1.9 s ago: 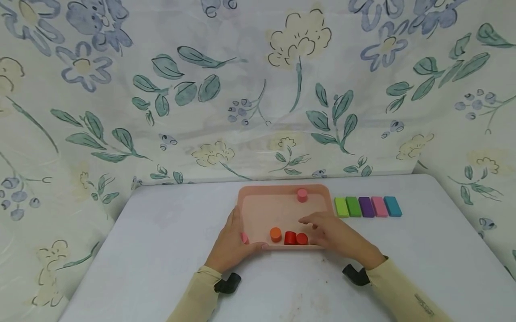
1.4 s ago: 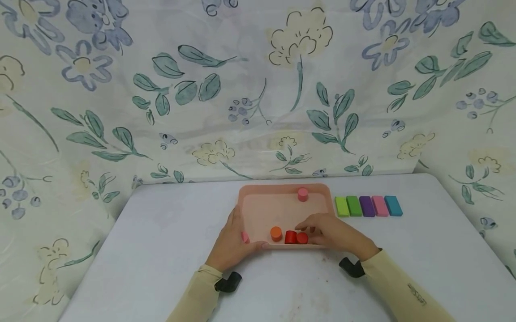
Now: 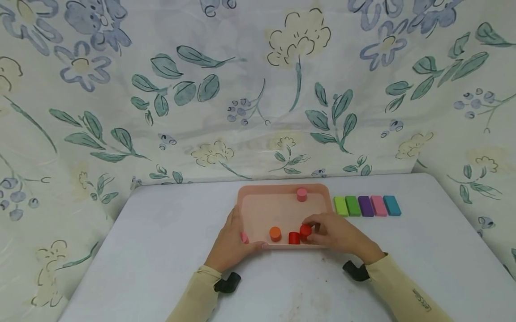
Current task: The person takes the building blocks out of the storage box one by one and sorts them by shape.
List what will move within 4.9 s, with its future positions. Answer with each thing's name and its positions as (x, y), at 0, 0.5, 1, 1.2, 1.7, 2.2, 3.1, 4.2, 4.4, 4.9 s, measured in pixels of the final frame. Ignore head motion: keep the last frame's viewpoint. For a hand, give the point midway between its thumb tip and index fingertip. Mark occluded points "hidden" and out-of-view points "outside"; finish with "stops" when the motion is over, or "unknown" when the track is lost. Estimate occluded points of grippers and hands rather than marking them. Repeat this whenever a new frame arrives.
red cylinder block: (306, 231) (312, 226) (323, 223) (327, 222) (336, 218) (343, 216) (345, 220) stops
right hand: (290, 231) (298, 227) (308, 224) (314, 222) (321, 219) (328, 218) (330, 221) (327, 218) (322, 219) (303, 223)

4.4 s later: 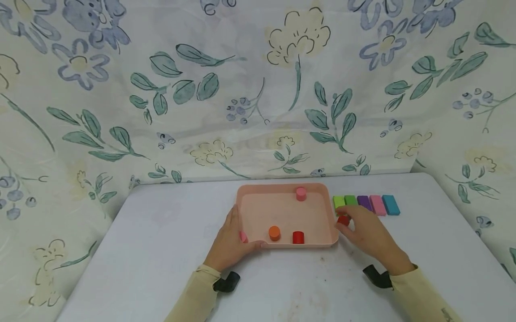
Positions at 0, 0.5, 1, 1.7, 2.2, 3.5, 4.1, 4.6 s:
red cylinder block: (298, 237) (298, 237) (298, 237) (297, 237) (294, 237) (308, 223) (323, 219) (337, 218)
right hand: (321, 218) (302, 222) (287, 228) (282, 237) (280, 238) (292, 224) (306, 220) (320, 216)

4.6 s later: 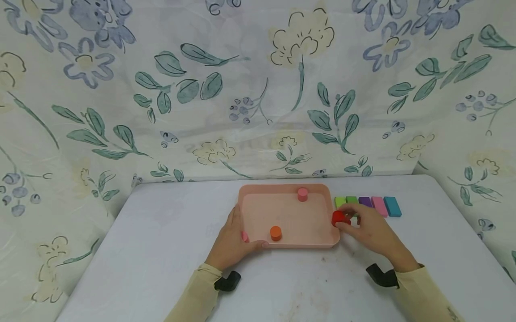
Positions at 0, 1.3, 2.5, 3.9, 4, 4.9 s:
red cylinder block: (339, 218) (354, 215) (358, 221) stops
right hand: (322, 217) (338, 216) (344, 221) (325, 219) (321, 220) (284, 223)

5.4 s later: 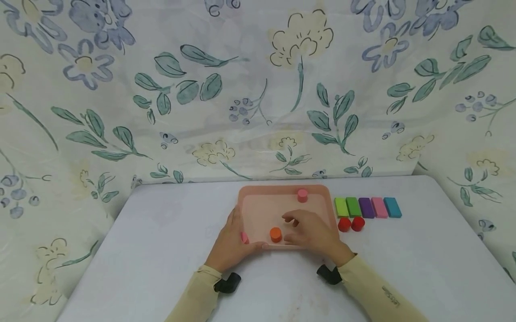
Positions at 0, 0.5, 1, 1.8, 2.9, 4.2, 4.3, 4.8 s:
orange cylinder block: (276, 234) (276, 234) (276, 233) (279, 230) (300, 225) (338, 223) (341, 222) (354, 218)
right hand: (271, 227) (265, 228) (263, 231) (265, 231) (285, 227) (322, 224) (325, 224) (337, 220)

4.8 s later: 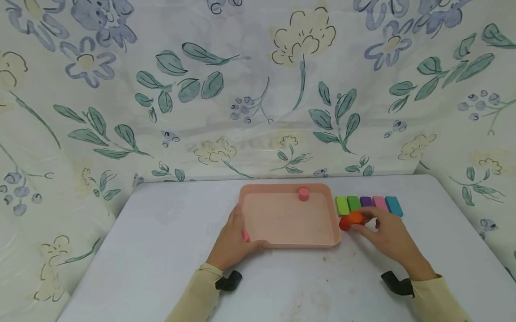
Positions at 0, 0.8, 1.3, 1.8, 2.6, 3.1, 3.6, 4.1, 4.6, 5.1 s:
orange cylinder block: (356, 217) (371, 213) (373, 216) (373, 220) stops
right hand: (338, 219) (355, 215) (359, 217) (359, 222) (359, 223) (359, 219) (340, 214) (317, 202) (303, 192) (296, 189)

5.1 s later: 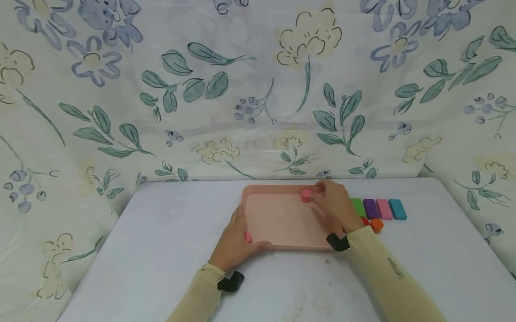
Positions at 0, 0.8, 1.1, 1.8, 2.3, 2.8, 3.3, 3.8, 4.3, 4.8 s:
pink cylinder block: (306, 195) (306, 194) (307, 194) (310, 192) (315, 193) (322, 198) (333, 204) (348, 209) (361, 212) (374, 211)
right hand: (299, 191) (293, 194) (293, 194) (295, 194) (300, 194) (307, 198) (317, 204) (332, 208) (345, 212) (357, 210)

